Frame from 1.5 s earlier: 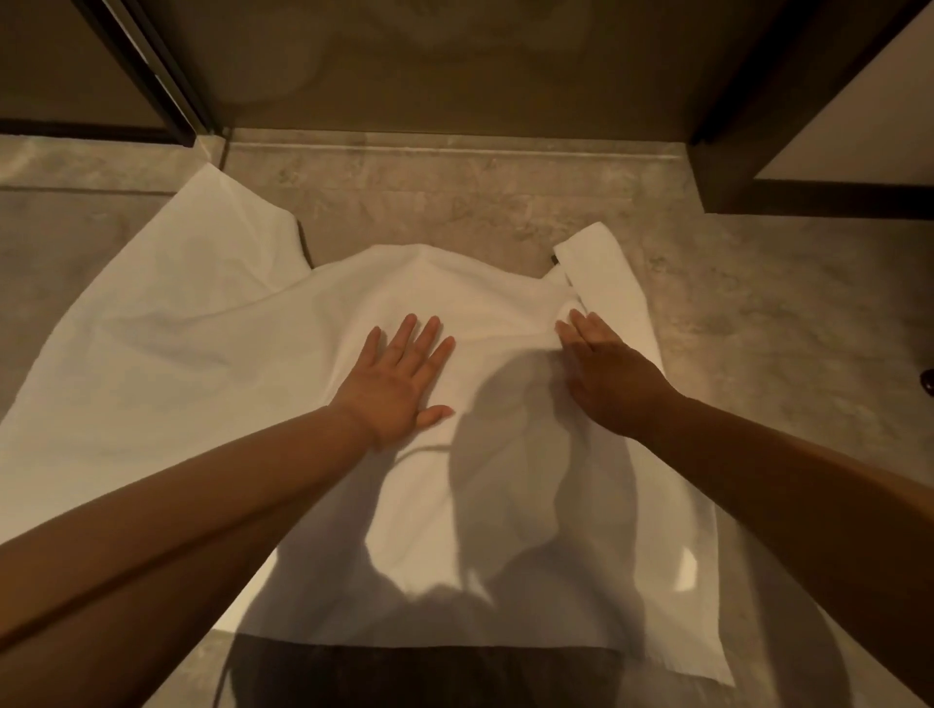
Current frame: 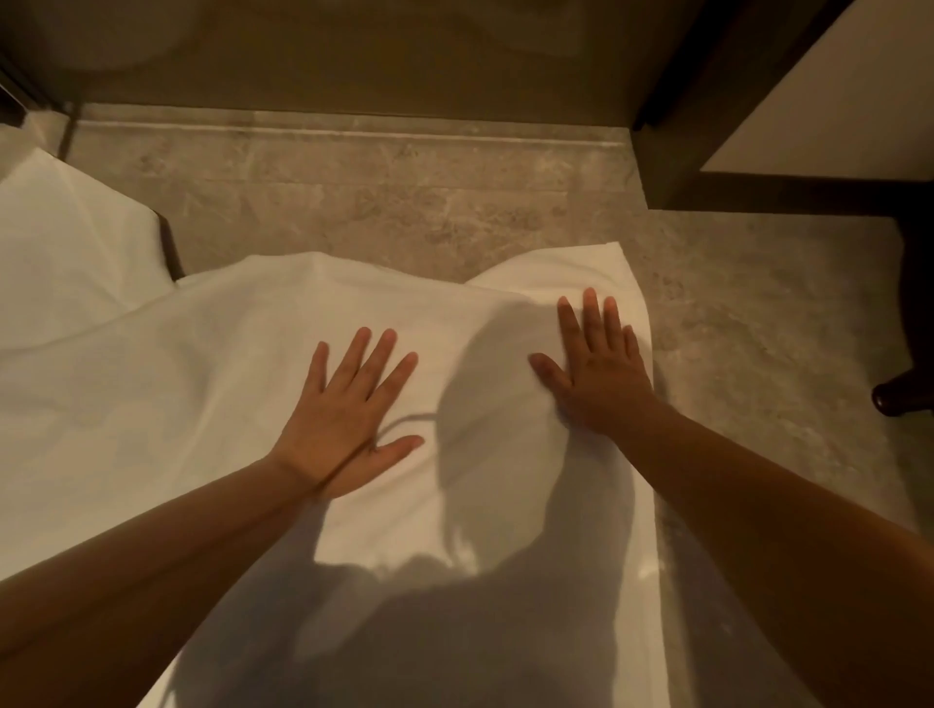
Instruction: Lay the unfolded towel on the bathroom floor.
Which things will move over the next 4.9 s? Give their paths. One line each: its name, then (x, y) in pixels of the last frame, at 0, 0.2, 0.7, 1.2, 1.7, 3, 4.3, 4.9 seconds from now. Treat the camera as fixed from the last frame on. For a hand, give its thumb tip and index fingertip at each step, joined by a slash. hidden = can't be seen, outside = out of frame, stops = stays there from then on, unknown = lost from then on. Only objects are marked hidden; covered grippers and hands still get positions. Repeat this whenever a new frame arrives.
white towel: (277, 445) (273, 455) (257, 467) (251, 498) (281, 457) (345, 431) (303, 435) (315, 420)
left hand: (419, 434)/(408, 355) (424, 440)/(413, 361) (372, 408)/(340, 330) (380, 452)/(344, 369) (421, 403)/(380, 327) (300, 361)/(274, 290) (104, 399)/(73, 333) (191, 418)/(179, 341)
right hand: (537, 356)/(567, 296) (538, 347)/(570, 294) (485, 337)/(507, 287) (494, 382)/(542, 321) (529, 378)/(570, 320) (408, 381)/(446, 311) (207, 450)/(231, 359) (283, 411)/(317, 337)

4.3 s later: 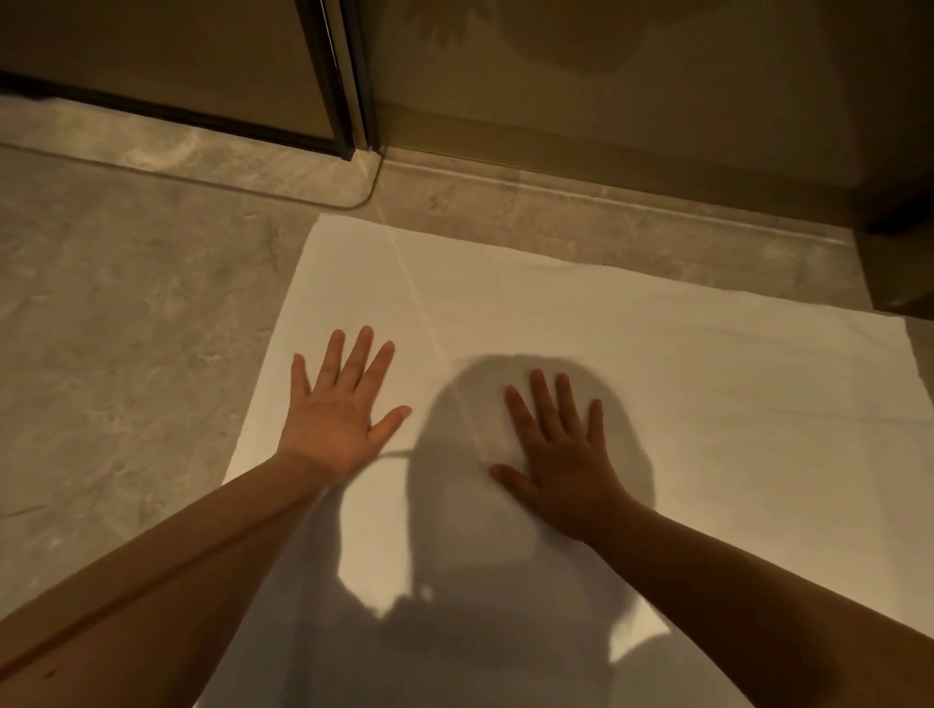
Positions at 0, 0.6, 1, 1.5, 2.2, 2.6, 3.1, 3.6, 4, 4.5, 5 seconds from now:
white towel: (576, 467) (581, 454) (585, 451) (578, 452) (579, 453) (598, 466) (603, 480) (600, 472) (601, 469) stops
left hand: (404, 400)/(385, 339) (478, 432)/(466, 361) (488, 425)/(472, 353) (606, 501)/(602, 431) (656, 639)/(677, 558) (571, 662)/(582, 554) (460, 612)/(436, 488) (487, 611)/(477, 477) (493, 610)/(478, 474) (495, 603)/(482, 472) (528, 529)/(520, 444)
right hand: (492, 463)/(512, 386) (550, 440)/(577, 378) (568, 435)/(601, 373) (695, 479)/(739, 425) (841, 618)/(888, 555) (802, 686)/(853, 591) (780, 672)/(844, 573) (739, 640)/(780, 529) (739, 635)/(782, 524) (744, 627)/(785, 517) (715, 575)/(743, 480)

